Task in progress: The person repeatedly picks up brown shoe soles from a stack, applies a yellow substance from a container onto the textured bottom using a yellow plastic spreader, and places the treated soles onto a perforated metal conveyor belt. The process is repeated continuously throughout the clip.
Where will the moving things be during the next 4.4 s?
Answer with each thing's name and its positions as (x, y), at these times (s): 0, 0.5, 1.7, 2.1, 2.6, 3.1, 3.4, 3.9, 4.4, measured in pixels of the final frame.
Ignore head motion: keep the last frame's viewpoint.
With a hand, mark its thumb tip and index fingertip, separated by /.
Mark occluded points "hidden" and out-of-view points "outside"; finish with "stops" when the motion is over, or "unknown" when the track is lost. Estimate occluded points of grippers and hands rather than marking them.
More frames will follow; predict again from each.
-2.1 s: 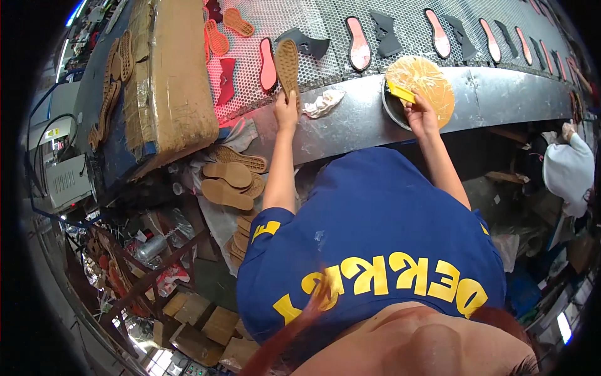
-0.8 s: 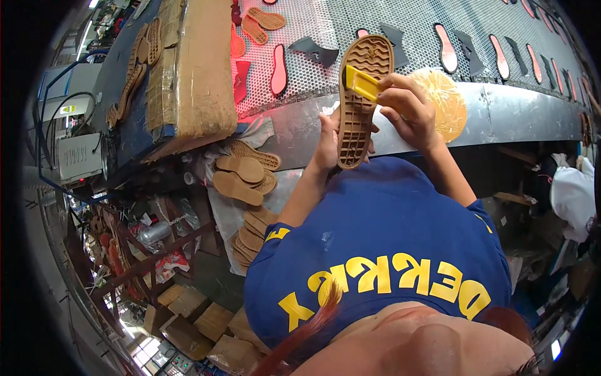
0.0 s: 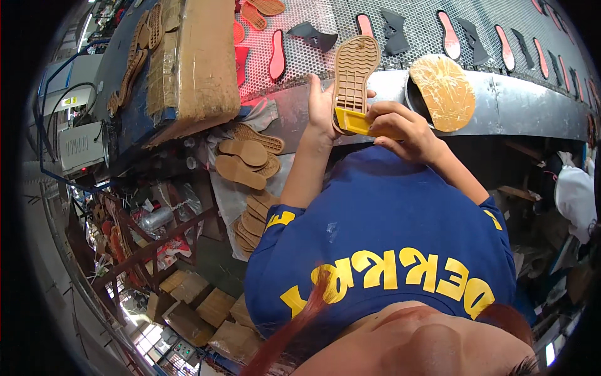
yellow plastic spreader brush: (355, 122) (363, 129) hidden (424, 92) (399, 78) (397, 75) (384, 83) (349, 99) (333, 101)
brown shoe sole: (353, 83) (371, 93) (307, 103) (308, 109) (317, 112) (318, 114) (319, 113) (326, 103) (344, 93)
left hand: (306, 75)/(359, 72) (323, 71)/(378, 82) (351, 101)/(319, 76) (353, 103)/(321, 80) (364, 106)/(326, 80) (367, 109)/(334, 80) (374, 105)/(339, 76) (365, 85)/(335, 59) (375, 116)/(370, 80)
right hand: (376, 142)/(377, 127) (392, 130)/(387, 122) (417, 115)/(414, 108) (432, 94)/(428, 90) (405, 99)/(408, 82) (407, 92)/(406, 79) (393, 105)/(394, 90) (349, 133)/(356, 105) (341, 145)/(345, 113)

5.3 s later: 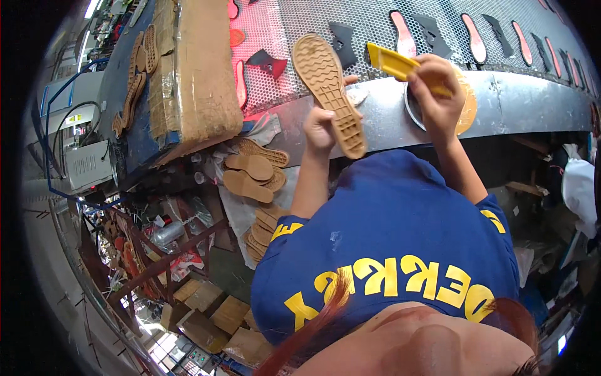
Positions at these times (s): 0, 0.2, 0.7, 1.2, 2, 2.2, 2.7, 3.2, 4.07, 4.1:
yellow plastic spreader brush: (399, 65) (383, 57) (378, 55) (347, 78) (385, 95) (413, 90) (451, 107) (421, 110) (421, 102) (421, 99)
brown shoe sole: (329, 94) (334, 101) (337, 105) (332, 104) (318, 79) (254, 25) (249, 38) stops
brown shoe sole: (251, 166) (251, 166) (251, 166) (251, 166) (251, 166) (251, 166) (226, 179) (241, 164) (296, 93) (298, 91)
left hand: (328, 113)/(341, 72) (320, 118)/(348, 77) (320, 127)/(347, 83) (312, 115)/(346, 86) (299, 74)/(320, 57) (240, 28)/(257, 12) (272, 155)/(245, 163) (251, 166)/(246, 165) (312, 105)/(311, 103) (312, 102)/(311, 99)
right hand: (409, 78)/(415, 67) (395, 70)/(393, 51) (391, 62)/(386, 49) (370, 92)/(365, 81) (398, 99)/(392, 90) (429, 93)/(425, 84) (460, 106)/(457, 99) (424, 110)/(425, 106) (431, 104)/(427, 98) (433, 101)/(428, 95)

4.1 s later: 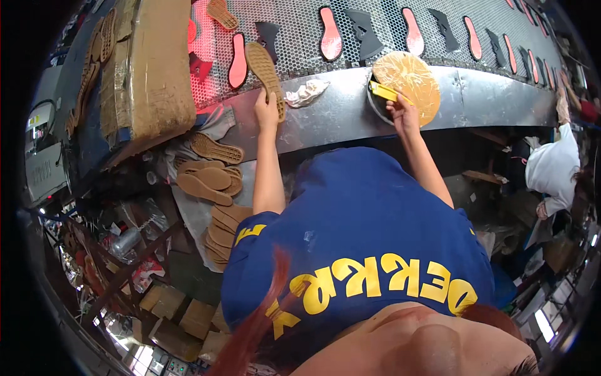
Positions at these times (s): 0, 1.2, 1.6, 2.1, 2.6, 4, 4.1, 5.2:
yellow plastic spreader brush: (387, 92) (388, 72) (367, 89) (355, 113) (344, 138) (388, 101) (382, 103) (357, 102)
brown shoe sole: (266, 77) (360, 118) (352, 123) (353, 113) (341, 95) (305, 122) (309, 120) (353, 133)
left hand: (272, 92)/(271, 88) (311, 120)/(352, 108) (290, 113)/(347, 109) (286, 100)/(344, 95) (283, 85)/(337, 80) (322, 113)/(295, 85) (325, 114)/(297, 84) (325, 116)/(293, 73)
right hand: (400, 95)/(395, 88) (391, 95)/(399, 80) (384, 111)/(385, 95) (370, 136)/(373, 119) (358, 156)/(359, 140) (390, 111)/(388, 105) (389, 109)/(387, 104) (360, 134)/(371, 110)

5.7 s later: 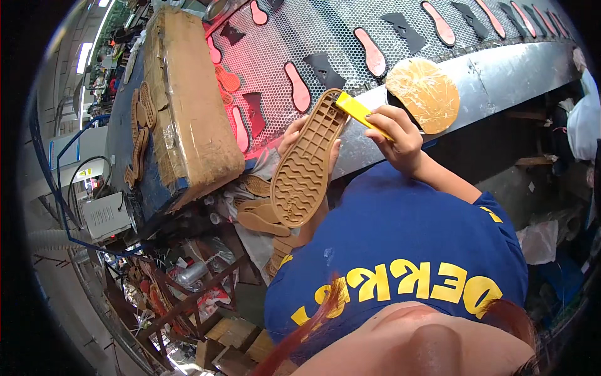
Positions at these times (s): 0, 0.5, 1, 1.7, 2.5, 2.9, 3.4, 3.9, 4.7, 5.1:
yellow plastic spreader brush: (359, 112) (339, 122) (321, 150) (313, 167) (343, 93) (325, 94) (321, 125) (331, 98) (327, 115) (393, 93)
brown shoe sole: (309, 160) (310, 156) (318, 148) (330, 141) (305, 137) (311, 143) (305, 143) (316, 146) (313, 142) (288, 95)
left hand: (339, 142)/(299, 128) (340, 129)/(312, 115) (351, 123)/(312, 108) (357, 144)/(345, 112) (291, 127)/(321, 123) (276, 135)/(329, 117) (273, 133)/(323, 118) (284, 134)/(337, 128) (284, 129)/(325, 117) (276, 84)/(292, 77)
right hand: (364, 135)/(371, 117) (348, 149)/(354, 128) (335, 179)/(337, 154) (335, 194)/(331, 173) (350, 99)/(349, 85) (324, 100)/(316, 91) (323, 127)/(315, 123) (330, 104)/(321, 97) (327, 119)/(320, 111) (392, 91)/(389, 85)

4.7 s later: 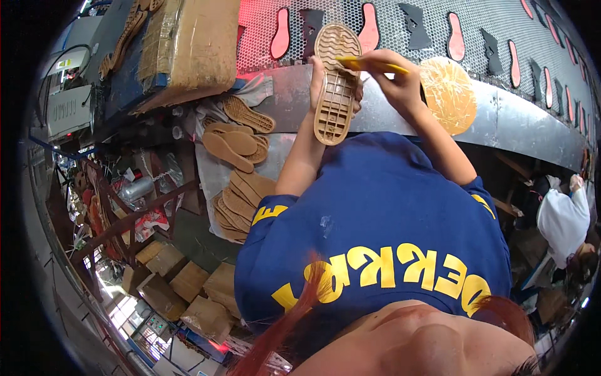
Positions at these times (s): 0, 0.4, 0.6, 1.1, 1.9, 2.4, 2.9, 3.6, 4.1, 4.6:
yellow plastic spreader brush: (368, 65) (434, 81) (437, 71) (440, 94) hidden hidden (419, 102) (427, 63) (414, 49) (385, 65)
brown shoe sole: (335, 85) (312, 26) outside outside stops
brown shoe sole: (249, 115) (249, 115) (249, 115) (243, 116) (252, 108) (268, 106) (308, 79) (368, 79) stops
left hand: (306, 58)/(358, 66) (315, 12)/(331, 14) outside (276, 124)/(258, 121) (284, 105)/(262, 114) (281, 103)/(278, 102) (309, 100)/(307, 80) (319, 83)/(363, 79) (321, 94)/(368, 83) (317, 90)/(363, 80)
right hand: (365, 69)/(363, 58) (434, 78)/(433, 72) (441, 69)/(440, 63) (443, 92)/(442, 86) (433, 106)/(433, 98) (428, 114)/(428, 107) (422, 105)/(423, 100) (434, 79)/(437, 70) (409, 74)/(417, 60) (393, 96)/(400, 79)

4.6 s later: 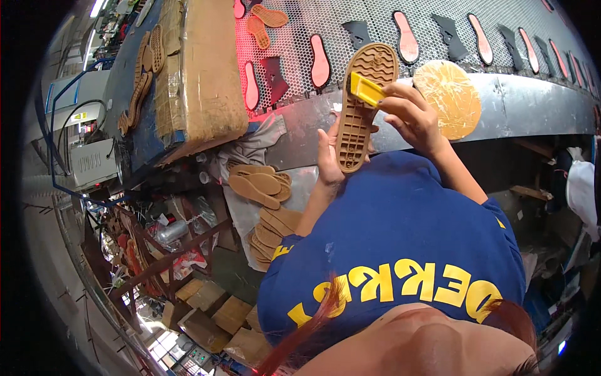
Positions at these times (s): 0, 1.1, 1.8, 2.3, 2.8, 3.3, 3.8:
yellow plastic spreader brush: (368, 91) (349, 151) (430, 94) (420, 109) (430, 93) (380, 113) (387, 97)
brown shoe sole: (362, 107) (349, 109) (324, 91) (312, 119) (320, 124) (329, 133) (326, 137)
left hand: (314, 128)/(356, 108) (297, 115)/(347, 104) (314, 115)/(322, 95) (342, 124)/(317, 94) (349, 130)/(317, 102) (362, 140)/(325, 103) (357, 140)/(326, 108)
right hand: (383, 118)/(385, 101) (371, 165)/(369, 156) (439, 93)/(436, 89) (422, 118)/(422, 113) (457, 107)/(439, 92) (389, 142)/(391, 118) (391, 121)/(398, 101)

